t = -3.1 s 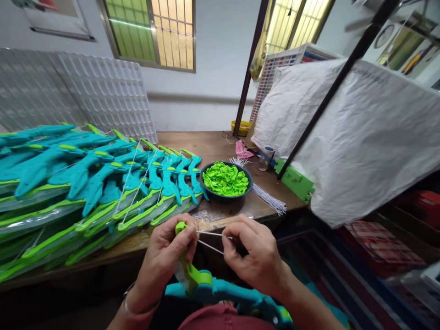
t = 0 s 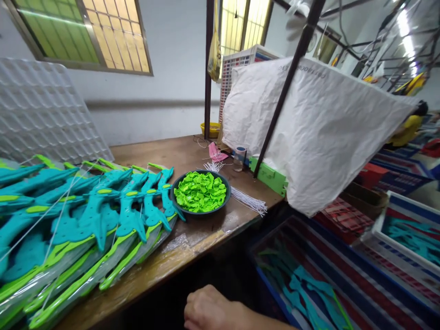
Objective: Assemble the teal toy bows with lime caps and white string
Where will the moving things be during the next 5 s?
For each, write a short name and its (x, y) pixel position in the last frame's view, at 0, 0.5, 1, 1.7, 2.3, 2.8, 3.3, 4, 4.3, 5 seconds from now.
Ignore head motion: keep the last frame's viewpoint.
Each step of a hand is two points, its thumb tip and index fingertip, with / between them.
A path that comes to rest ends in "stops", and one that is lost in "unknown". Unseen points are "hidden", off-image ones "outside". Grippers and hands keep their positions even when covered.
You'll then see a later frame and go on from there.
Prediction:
teal and lime toy bow: hidden hidden hidden (208, 264) (191, 286) (191, 269) (186, 278) (189, 275) (193, 279) (194, 278)
small lime cap: hidden hidden hidden hidden hidden hidden hidden (194, 214) (206, 270) (201, 280)
right hand: (186, 329)/(196, 323) outside (233, 225)/(231, 228) (227, 196)/(221, 193) (190, 204)/(193, 200) (193, 201)/(193, 199) (188, 203)/(192, 199) (198, 215)/(195, 213) (212, 273)/(205, 268) (204, 288)/(202, 282)

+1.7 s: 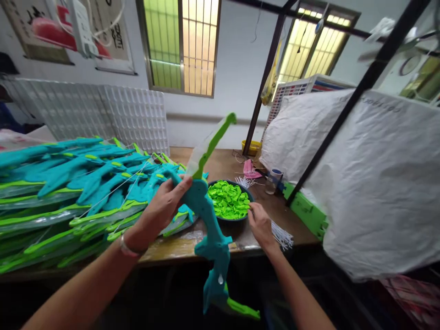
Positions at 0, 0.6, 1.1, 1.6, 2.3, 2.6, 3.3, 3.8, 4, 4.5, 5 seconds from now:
teal and lime toy bow: (214, 246) (197, 268) (199, 257) (194, 262) (197, 262) (199, 267) (200, 267) stops
small lime cap: hidden hidden hidden hidden (214, 215) (211, 265) (205, 272) (203, 276) (203, 276) (200, 279) (201, 282)
left hand: (196, 177)/(196, 183) (188, 244)/(192, 238) (194, 241)/(196, 241) (190, 245)/(193, 247) (194, 256)/(196, 246) (195, 263)/(197, 248) (199, 269)/(199, 249) (200, 271)/(200, 250) stops
right hand: (248, 211)/(243, 206) (213, 208)/(217, 205) (216, 206)/(216, 205) (212, 206)/(216, 204) (217, 216)/(215, 215) (215, 270)/(211, 263) (205, 280)/(205, 274) (204, 285)/(202, 280) (205, 285)/(203, 281) (209, 285)/(199, 277) (209, 287)/(202, 282)

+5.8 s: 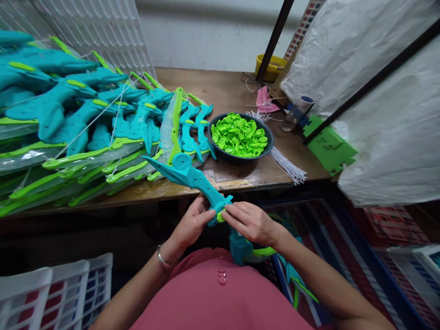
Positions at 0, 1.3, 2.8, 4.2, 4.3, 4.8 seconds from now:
teal and lime toy bow: (220, 206) (218, 205) (220, 178) (224, 191) (224, 191) (218, 190)
small lime cap: (221, 216) (220, 214) (221, 179) (224, 198) (224, 198) (233, 184)
left hand: (218, 209)/(218, 193) (223, 217)/(218, 195) (220, 173)/(224, 169) (226, 207)/(235, 177) (224, 210)/(236, 177) (214, 197)/(225, 178)
right hand: (231, 221)/(222, 216) (227, 220)/(220, 212) (227, 181)/(222, 176) (237, 200)/(224, 195) (237, 200)/(224, 195) (237, 189)/(233, 182)

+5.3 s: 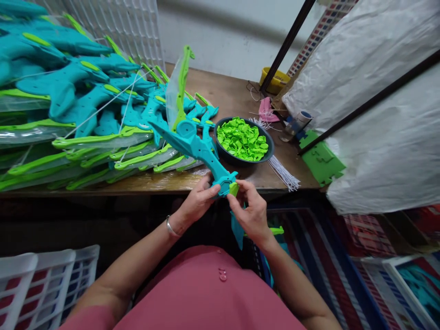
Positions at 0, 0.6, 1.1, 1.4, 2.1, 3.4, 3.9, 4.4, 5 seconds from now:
teal and lime toy bow: (225, 182) (229, 190) (221, 194) (221, 202) (222, 217) (220, 206) (226, 209) (229, 211) (229, 214)
small lime cap: (234, 189) (232, 198) (225, 199) (222, 209) (230, 222) hidden hidden hidden hidden
small lime cap: hidden hidden hidden hidden hidden (252, 154) (244, 163) (232, 211) (233, 213)
left hand: (224, 185)/(226, 172) (226, 194)/(228, 184) (226, 203)/(223, 185) (224, 211)/(225, 192) (215, 213)/(223, 198) (214, 196)/(214, 196) (221, 197)/(220, 201) (226, 197)/(223, 203) (227, 200)/(224, 206)
right hand: (230, 194)/(233, 182) (224, 206)/(233, 192) (222, 210)/(224, 196) (225, 203)/(221, 194) (226, 206)/(216, 197) (249, 147)/(248, 146) (247, 166)/(243, 163) (234, 221)/(229, 217) (234, 221)/(230, 215)

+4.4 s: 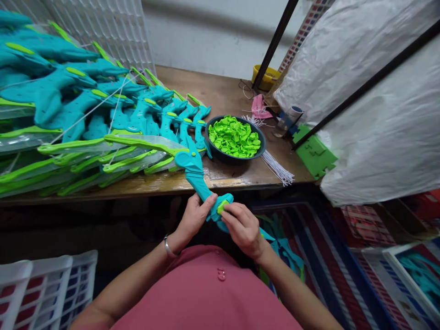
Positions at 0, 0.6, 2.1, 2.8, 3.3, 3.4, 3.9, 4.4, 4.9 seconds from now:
teal and lime toy bow: (220, 208) (219, 210) (227, 211) (207, 214) (209, 221) (211, 223) (214, 226) (210, 233) (186, 218)
small lime cap: hidden hidden (224, 218) (208, 217) (211, 224) (214, 227) (216, 229) (212, 237) (186, 222)
white string: hidden hidden hidden hidden hidden (258, 170) (231, 185) (243, 197) (312, 243)
left hand: (217, 194)/(215, 200) (217, 197)/(215, 203) (216, 208)/(220, 204) (204, 204)/(206, 200) (206, 203)/(209, 205) (209, 205)/(213, 205) (218, 212)/(216, 214) (210, 224)/(211, 224) (182, 208)/(183, 204)
right hand: (226, 217)/(219, 213) (225, 217)/(220, 211) (226, 221)/(231, 212) (274, 173)/(273, 174) (265, 170)/(269, 168) (258, 174)/(258, 174) (225, 210)/(227, 213) (278, 161)/(277, 164) (346, 212)/(344, 210)

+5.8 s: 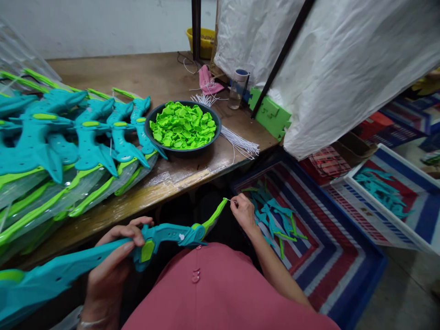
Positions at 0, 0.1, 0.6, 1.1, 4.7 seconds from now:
teal and lime toy bow: (146, 247) (146, 247) (147, 248) (153, 246) (134, 325)
left hand: (135, 240)/(133, 235) (135, 240)/(133, 235) (135, 244)/(134, 237) (139, 237)/(139, 219) outside/(136, 285)
right hand: (233, 200)/(230, 203) (233, 201)/(230, 203) (231, 198)/(228, 200) (224, 199)/(227, 198) (106, 322)/outside

